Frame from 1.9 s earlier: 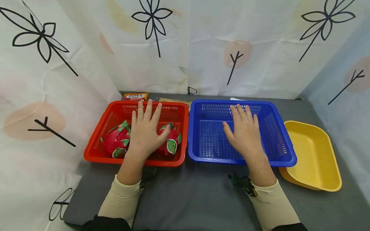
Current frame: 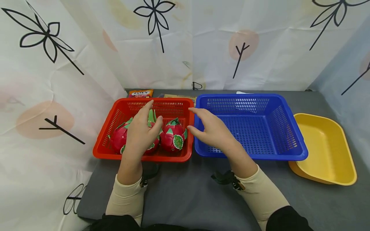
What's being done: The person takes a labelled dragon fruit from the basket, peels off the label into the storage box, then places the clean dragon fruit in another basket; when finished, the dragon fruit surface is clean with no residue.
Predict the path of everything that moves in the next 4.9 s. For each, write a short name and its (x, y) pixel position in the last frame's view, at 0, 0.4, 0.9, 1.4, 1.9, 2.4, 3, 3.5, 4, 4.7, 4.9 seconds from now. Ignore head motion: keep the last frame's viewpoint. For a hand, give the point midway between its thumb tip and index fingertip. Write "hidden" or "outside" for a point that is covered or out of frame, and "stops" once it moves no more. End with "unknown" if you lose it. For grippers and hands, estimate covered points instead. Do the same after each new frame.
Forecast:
pink dragon fruit with green scales: (173, 137) (173, 137) (173, 137) (169, 139) (168, 141) (163, 140) (154, 136) (181, 141) (216, 154) (256, 183) (262, 191)
round green and white label: (178, 142) (178, 142) (178, 142) (177, 146) (176, 145) (171, 144) (169, 142) (193, 148) (230, 164) (269, 198) (276, 208)
left hand: (156, 109) (156, 109) (155, 109) (155, 108) (152, 107) (149, 104) (140, 105) (143, 105) (147, 107) (158, 109) (161, 111)
right hand: (188, 118) (175, 124) (167, 131) (167, 132) (165, 132) (160, 129) (160, 122) (189, 124) (229, 138) (271, 172) (276, 184)

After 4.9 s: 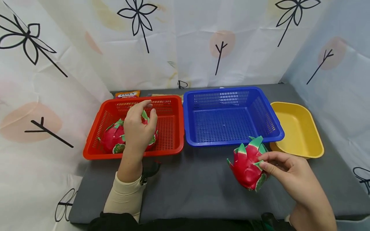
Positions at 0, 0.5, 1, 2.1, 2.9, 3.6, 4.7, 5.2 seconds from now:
pink dragon fruit with green scales: (249, 166) (254, 185) (227, 174) (213, 165) (218, 161) stops
round green and white label: (261, 182) (267, 200) (232, 184) (212, 168) (209, 165) (209, 165) (211, 164) (212, 163)
left hand: (151, 105) (160, 107) (182, 125) (210, 168) (205, 165) stops
right hand: (260, 161) (265, 176) (233, 166) (218, 154) (213, 180) (206, 176) (207, 170) (210, 169)

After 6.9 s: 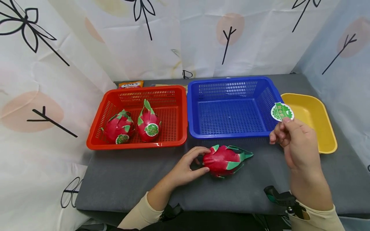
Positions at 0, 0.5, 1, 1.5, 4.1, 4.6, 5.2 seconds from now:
round green and white label: (282, 112) (298, 93) (306, 89) (297, 96) (290, 115) stops
right hand: (284, 125) (300, 101) (307, 95) (297, 101) (301, 104) (295, 119) (290, 123)

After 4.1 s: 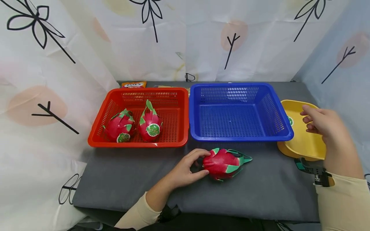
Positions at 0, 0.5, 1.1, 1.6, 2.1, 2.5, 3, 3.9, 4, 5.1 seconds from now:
pink dragon fruit with green scales: (223, 164) (223, 164) (223, 164) (223, 165) (224, 165) (226, 170) (227, 156) (213, 99) (213, 98) (218, 99)
left hand: (210, 164) (210, 165) (212, 166) (217, 167) (217, 167) (217, 170) (216, 156) (204, 98) (205, 97) (214, 98)
right hand: (301, 111) (295, 125) (290, 129) stops

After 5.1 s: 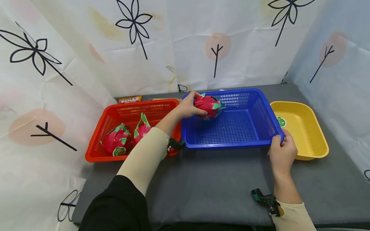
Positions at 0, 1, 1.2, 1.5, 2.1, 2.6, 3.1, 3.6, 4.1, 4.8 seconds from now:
left hand: (203, 105) (202, 110) (200, 108) (202, 108) (208, 114) (205, 126) (184, 119) (162, 111) (149, 107) (137, 103)
right hand: (280, 132) (280, 131) (279, 131) (279, 131) (281, 132) (277, 130) (220, 121) (186, 117) (162, 121) (143, 127)

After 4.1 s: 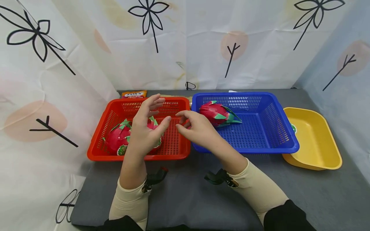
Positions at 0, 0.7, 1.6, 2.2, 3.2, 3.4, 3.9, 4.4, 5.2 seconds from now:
pink dragon fruit with green scales: (153, 134) (151, 136) (151, 137) (156, 121) (214, 146) (221, 155) (226, 179) (222, 186) (223, 178)
left hand: (165, 107) (152, 102) (142, 102) (139, 106) (160, 115) (162, 115) (170, 117) (172, 120) (182, 127)
right hand: (175, 122) (151, 126) (148, 127) (160, 108) (235, 135) (241, 147) (248, 170) (239, 179) (240, 171)

